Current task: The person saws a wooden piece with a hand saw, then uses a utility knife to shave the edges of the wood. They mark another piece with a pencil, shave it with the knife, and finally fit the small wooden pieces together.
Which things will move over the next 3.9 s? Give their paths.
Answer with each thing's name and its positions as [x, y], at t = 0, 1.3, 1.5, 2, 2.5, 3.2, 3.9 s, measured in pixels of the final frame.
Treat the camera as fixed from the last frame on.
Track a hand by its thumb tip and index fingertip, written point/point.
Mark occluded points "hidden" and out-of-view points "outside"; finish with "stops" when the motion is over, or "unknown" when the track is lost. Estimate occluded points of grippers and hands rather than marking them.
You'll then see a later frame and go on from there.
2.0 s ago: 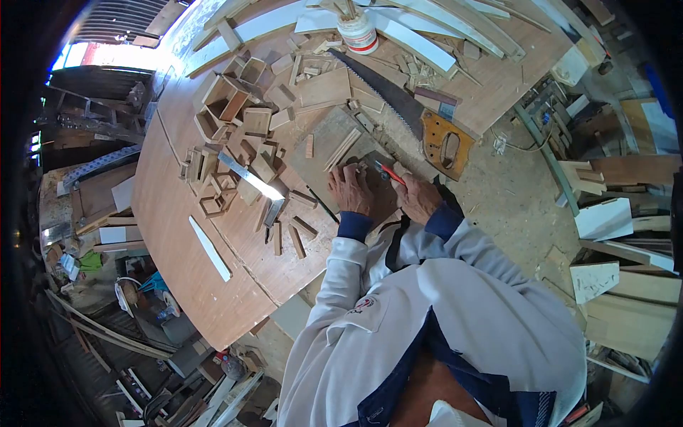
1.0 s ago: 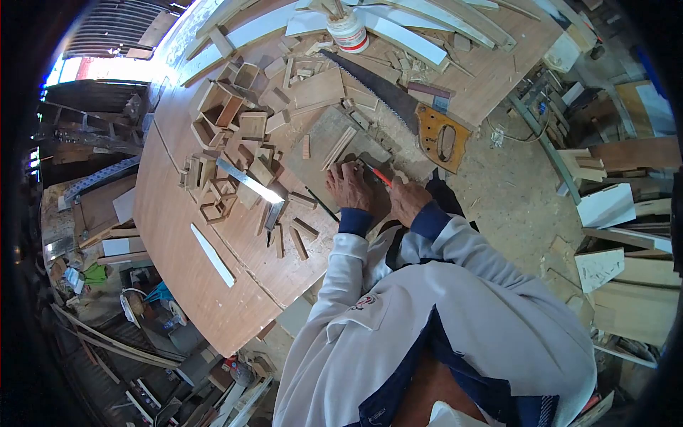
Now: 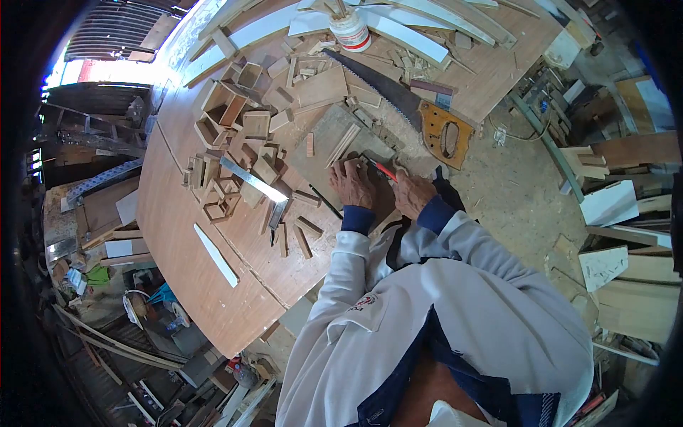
red utility knife: [383, 169] [397, 162] [398, 154] [361, 154] [348, 125] [359, 110] [355, 111]
narrow wood strip piece: [361, 160] [359, 163] [361, 162] [356, 168] [339, 152] [348, 140] [347, 141]
left hand: [365, 165]/[359, 163] [363, 168]/[357, 161] [363, 169]/[354, 157] [332, 180]/[316, 169] [333, 171]/[316, 158] [348, 150]/[339, 140] [341, 159]/[333, 149]
right hand: [393, 187]/[400, 181] [403, 179]/[409, 172] [403, 170]/[410, 167] [369, 168]/[368, 152] [357, 136]/[349, 121] [357, 128]/[367, 123] [354, 128]/[366, 122]

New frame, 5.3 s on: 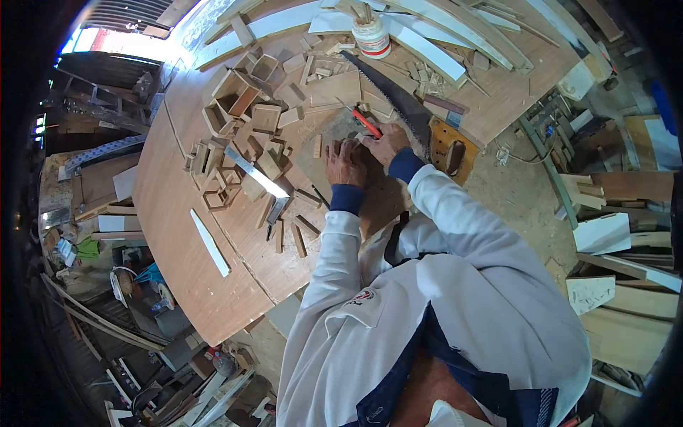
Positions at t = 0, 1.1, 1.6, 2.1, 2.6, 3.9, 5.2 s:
bunch of thin wood strips: [355, 140] [355, 139] [355, 138] [356, 138] [357, 138] [346, 157] [349, 154]
left hand: [357, 149]/[356, 143] [354, 149]/[355, 141] [357, 150]/[354, 137] [358, 152]/[358, 144] [358, 152]/[358, 144] [374, 167]/[360, 144] [370, 166]/[361, 147]

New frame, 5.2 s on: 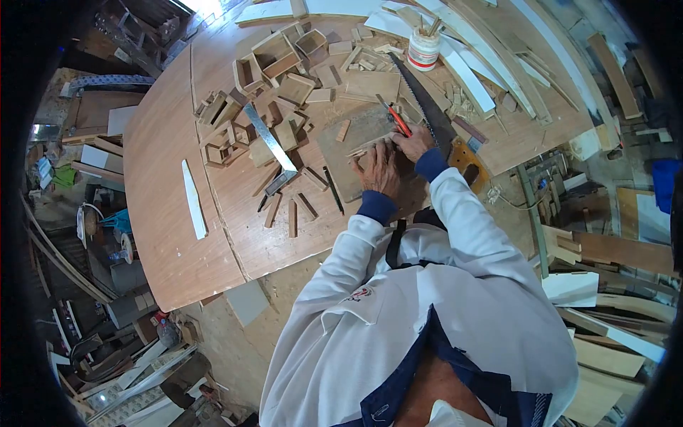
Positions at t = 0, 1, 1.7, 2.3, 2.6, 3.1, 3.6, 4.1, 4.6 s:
red utility knife: [399, 121] [391, 144] stops
dark pencil: [333, 190] [333, 190] [324, 177] [328, 175] [326, 171] [321, 156] [353, 115] [354, 120] [335, 123]
left hand: [390, 163]/[387, 144] [400, 169]/[391, 150] [405, 166]/[386, 144] [408, 169]/[387, 144] [407, 169]/[386, 144] [400, 181]/[389, 157] [403, 188]/[394, 164] [405, 170]/[389, 150] [405, 176]/[397, 154]
right hand: [391, 134]/[399, 130] [333, 184]/[338, 179] [324, 202]/[321, 189] [326, 199]/[324, 180] [323, 197]/[323, 177] [320, 177]/[330, 148] [360, 122]/[357, 122] [347, 129]/[358, 125] [340, 137]/[346, 127]

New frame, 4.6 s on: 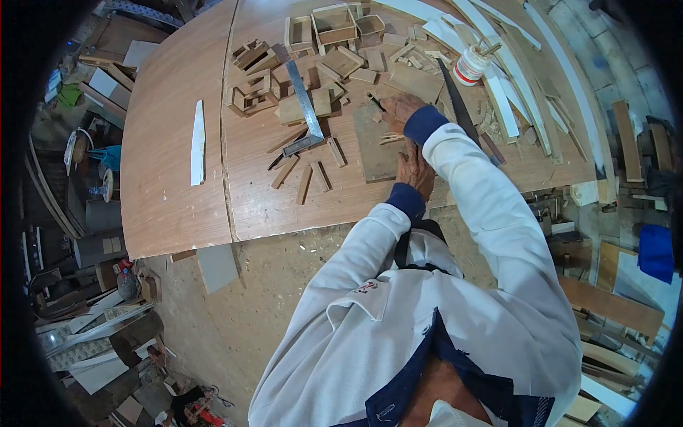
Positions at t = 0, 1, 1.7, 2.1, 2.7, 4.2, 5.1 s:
dark pencil: [378, 104] [416, 118] [417, 122] [426, 132] [432, 138] [443, 137] [435, 125]
bunch of thin wood strips: [393, 138] [395, 135] [395, 137] [402, 136] [404, 135] [410, 114] [409, 121]
left hand: [429, 172]/[427, 149] [429, 168]/[423, 146] [428, 174]/[421, 158] [419, 176]/[417, 152] [385, 146]/[382, 128] [394, 125]/[398, 116] [400, 128]/[397, 118]
right hand: [381, 117]/[386, 110] [405, 116]/[411, 119] [408, 117]/[405, 109] [425, 136]/[417, 122] [426, 150]/[426, 133] [439, 141]/[435, 133] [427, 121]/[425, 119]

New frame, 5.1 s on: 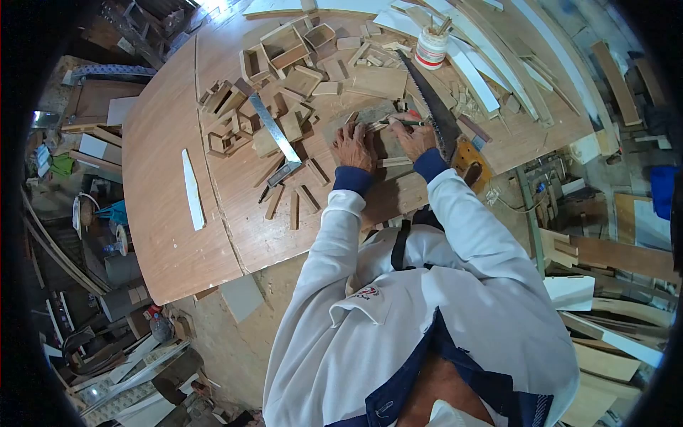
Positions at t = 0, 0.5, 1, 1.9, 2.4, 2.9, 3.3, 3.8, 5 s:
dark pencil: [406, 122] [342, 119] [317, 167] stops
hand saw with wooden handle: [444, 122] [444, 122] [444, 122] [444, 122] [444, 122] [444, 122] [444, 122] [450, 127] [443, 184]
bunch of thin wood strips: [377, 126] hidden hidden [335, 130] [344, 122] hidden hidden hidden hidden
narrow wood strip piece: [395, 161] hidden hidden hidden hidden [381, 124] [381, 123] [380, 122] [387, 125]
left hand: [370, 135]/[365, 126] [370, 142]/[361, 130] [372, 141]/[358, 124] [372, 175]/[366, 154] [358, 178]/[351, 159] [374, 137]/[367, 122] [372, 138]/[368, 124] [368, 140]/[368, 123] [386, 145]/[377, 121]
right hand: [393, 122]/[393, 120] [334, 106]/[342, 111] [328, 130]/[336, 124] [336, 134]/[336, 123] [333, 124]/[338, 117] [477, 171]/[482, 173] [490, 182]/[493, 173] [471, 168]/[496, 162] [461, 238]/[469, 222]

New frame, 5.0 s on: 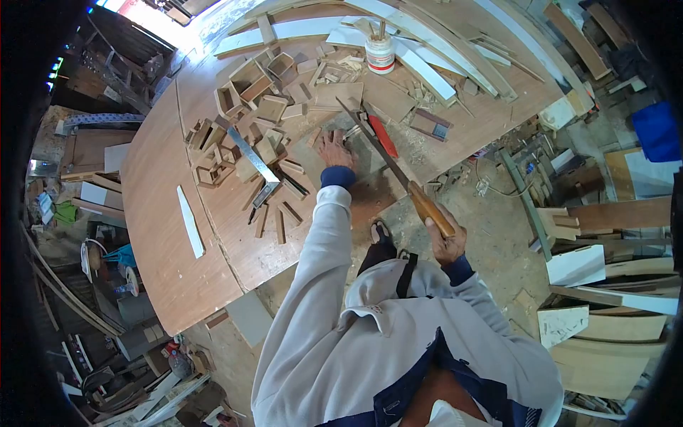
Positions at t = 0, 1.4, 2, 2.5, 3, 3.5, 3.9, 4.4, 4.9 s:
hand saw with wooden handle: [397, 172] [401, 193] [389, 179] [393, 184] [399, 194] [398, 190] [398, 190] [384, 172] [390, 177]
left hand: [351, 151]/[340, 131] [347, 134]/[339, 130] [346, 134]/[338, 130] [347, 137]/[340, 131] [347, 137]/[342, 130] [348, 139]/[340, 131] [349, 140]/[340, 131] [347, 136]/[338, 130] [347, 134]/[336, 129]
right hand: [431, 221]/[437, 205] [430, 246]/[435, 227] [423, 232]/[430, 212] [426, 236]/[431, 217] [432, 246]/[435, 226] [431, 241]/[434, 221] [431, 242]/[437, 222] [417, 225]/[421, 206] [421, 230]/[426, 213]

